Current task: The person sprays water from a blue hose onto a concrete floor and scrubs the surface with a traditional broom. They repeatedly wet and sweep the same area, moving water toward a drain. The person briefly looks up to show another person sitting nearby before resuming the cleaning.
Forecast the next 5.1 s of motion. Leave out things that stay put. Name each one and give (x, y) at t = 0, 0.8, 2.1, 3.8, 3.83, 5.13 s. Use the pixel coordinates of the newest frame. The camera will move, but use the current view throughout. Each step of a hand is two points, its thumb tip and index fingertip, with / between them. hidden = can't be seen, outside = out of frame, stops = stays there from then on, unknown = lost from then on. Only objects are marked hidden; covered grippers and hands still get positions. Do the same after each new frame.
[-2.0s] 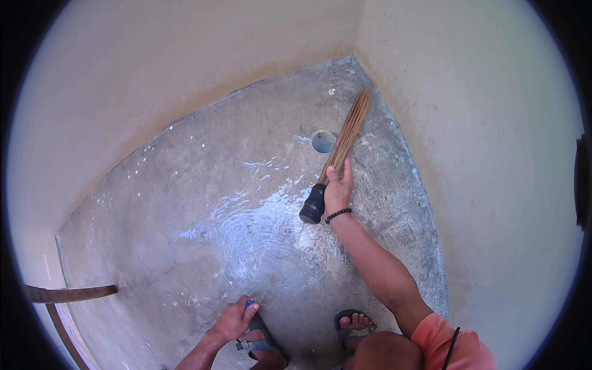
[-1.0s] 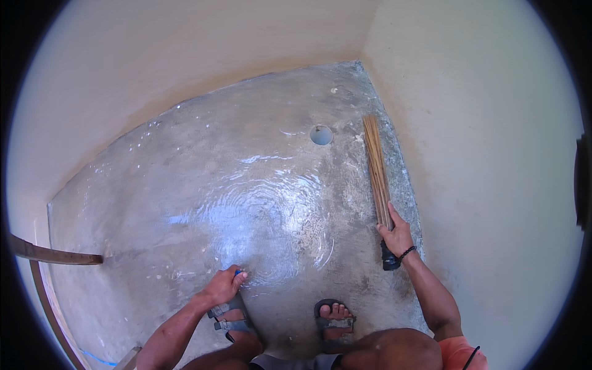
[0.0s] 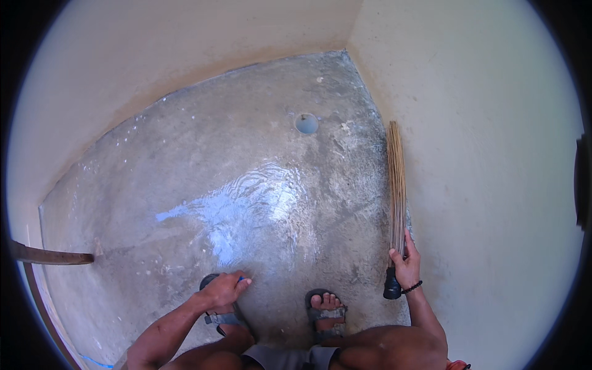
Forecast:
stick broom with black handle: (398, 209) (382, 233) (401, 221) (375, 181) (371, 181) (385, 143)
blue water hose: (240, 278) (97, 361) (100, 362) (99, 360) (99, 360) (99, 354)
left hand: (248, 281)/(244, 280) (256, 306)/(257, 313) (239, 291)/(245, 301) (225, 278)/(232, 288) (223, 277)/(231, 287) (231, 281)/(234, 290)
right hand: (387, 252)/(399, 231) (377, 283)/(389, 261) (397, 265)/(409, 244) (375, 216)/(383, 192) (372, 216)/(379, 192) (385, 171)/(389, 148)

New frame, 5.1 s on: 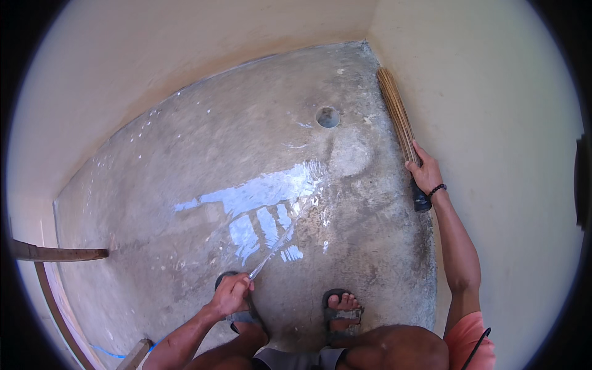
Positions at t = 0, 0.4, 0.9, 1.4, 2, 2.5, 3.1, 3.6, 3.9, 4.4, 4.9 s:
stick broom with black handle: (406, 139) (403, 122) (386, 162) (409, 205) (413, 228) (411, 345) (390, 336) outside (372, 357) (301, 272) (304, 261)
blue water hose: (111, 354) (162, 341) (176, 330) (180, 336) (276, 306) (213, 322) (202, 322) (216, 317) (204, 317) (179, 306) (190, 307)
left hand: (246, 282)/(249, 290) (242, 281)/(246, 289) (251, 286)/(251, 294) (267, 306)/(259, 306) (274, 310)/(271, 302) (293, 321)/(292, 319) (296, 316)/(300, 314) (297, 314)/(298, 316) (285, 300)/(286, 302) (244, 269)/(245, 276) (254, 270)/(256, 274)
right hand: (406, 168)/(410, 145) (410, 153)/(413, 128) (399, 198)/(403, 170) (399, 249)/(409, 228) (401, 282)/(420, 259) outside (362, 352)/(367, 355) outside (368, 352)/(366, 353) (284, 281)/(289, 283) (289, 275)/(296, 278)

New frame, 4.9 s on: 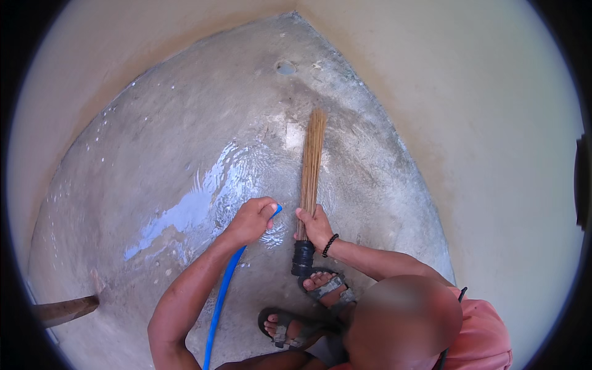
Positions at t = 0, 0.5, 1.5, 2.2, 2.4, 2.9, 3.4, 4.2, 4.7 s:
stick broom with black handle: (309, 190) (327, 165) (347, 164) (318, 134) (292, 138) (262, 122) (179, 145) (263, 103) (177, 146)
blue water hose: (222, 292) (208, 313) (198, 365) (210, 329) (217, 318) (225, 312) (216, 304) (208, 351) outside
left hand: (273, 207)/(275, 214) (271, 206)/(271, 214) (244, 222)/(238, 231) (232, 215)/(228, 227) (239, 213)/(231, 220) (227, 220)/(223, 224) (224, 212)/(221, 210) (261, 188)/(260, 197) (210, 171)/(214, 175)
right hand: (302, 208)/(308, 212) (316, 174)/(321, 179) (372, 183)/(374, 171) (333, 151)/(339, 144) (313, 169)/(312, 152) (272, 139)/(269, 123) (193, 153)/(187, 133) (276, 130)/(275, 121) (172, 271)/(171, 260)

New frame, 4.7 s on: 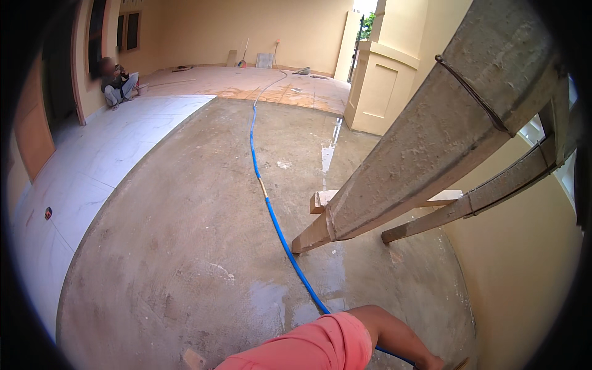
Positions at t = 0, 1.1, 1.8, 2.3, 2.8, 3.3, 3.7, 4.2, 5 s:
stick broom with black handle: (461, 364) (432, 335) (428, 339) (415, 364) outside outside (396, 364) outside outside
blue water hose: (292, 259) (294, 260) (296, 263) (300, 273) outside (357, 357) (362, 356) (375, 352) (368, 352)
left hand: outside outside outside outside outside outside outside (424, 368)/outside outside
right hand: (406, 338)/(401, 336) (392, 320)/(386, 318) (399, 329)/(393, 327) outside outside outside outside outside outside

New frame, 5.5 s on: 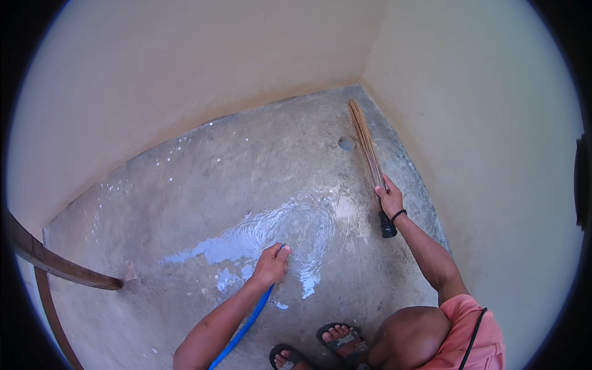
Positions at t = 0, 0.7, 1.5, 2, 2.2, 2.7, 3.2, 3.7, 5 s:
stick broom with black handle: (373, 168) (392, 192) (329, 202) (270, 197) (247, 188) (295, 196) (404, 198) (384, 192) (276, 210)
blue water hose: (250, 322) (249, 322) (268, 322) hidden (251, 338) (248, 330) (255, 333) (252, 337) (256, 332)
left hand: (289, 247)/(292, 255) (301, 250)/(302, 258) (313, 266)/(310, 268) (292, 268)/(294, 271) (283, 272)/(288, 272) (290, 258)/(294, 261) (308, 261)/(307, 271) (295, 263)/(296, 272) (299, 277)/(303, 264)
right hand: (378, 188)/(385, 175) (397, 210)/(401, 196) (355, 222)/(353, 203) (292, 215)/(289, 193) (263, 198)/(260, 180) (320, 210)/(319, 191) (403, 216)/(409, 203) (390, 221)/(395, 205) (297, 226)/(294, 207)

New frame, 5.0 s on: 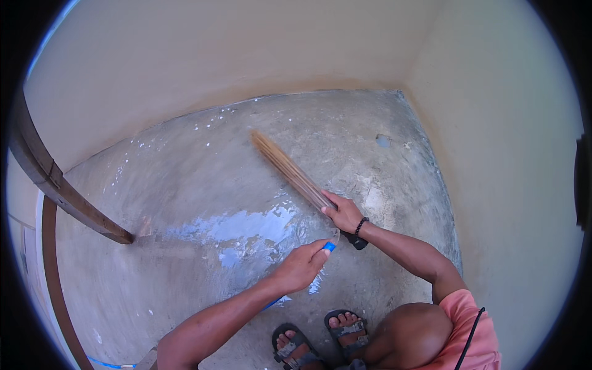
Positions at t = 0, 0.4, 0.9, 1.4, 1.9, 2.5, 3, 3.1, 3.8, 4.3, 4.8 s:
stick broom with black handle: (309, 190) (366, 145) (363, 180) (435, 192) (411, 201) (434, 186) (425, 193) (438, 200) (431, 199) (280, 229) (323, 189)
blue water hose: (272, 303) (314, 247) (268, 301) (259, 311) (256, 308) (261, 306) (255, 311) (256, 310) (263, 303) (333, 243) (180, 359)
left hand: (327, 252)/(331, 241) (313, 253)/(318, 245) (335, 253)/(338, 247) (337, 253)/(341, 248) (336, 250)/(338, 247) (340, 253)/(340, 251) (334, 253)/(333, 256) (338, 254)/(337, 257) (342, 245)/(343, 244) (334, 248)/(334, 237) (327, 258)/(316, 257)
right hand: (326, 208)/(326, 190) (365, 153)/(373, 146) (373, 195)/(375, 180) (428, 202)/(435, 194) (413, 214)/(419, 204) (432, 195)/(436, 187) (430, 207)/(434, 196) (434, 213)/(439, 204) (431, 211)/(435, 202) (308, 247)/(298, 229) (338, 214)/(336, 199)

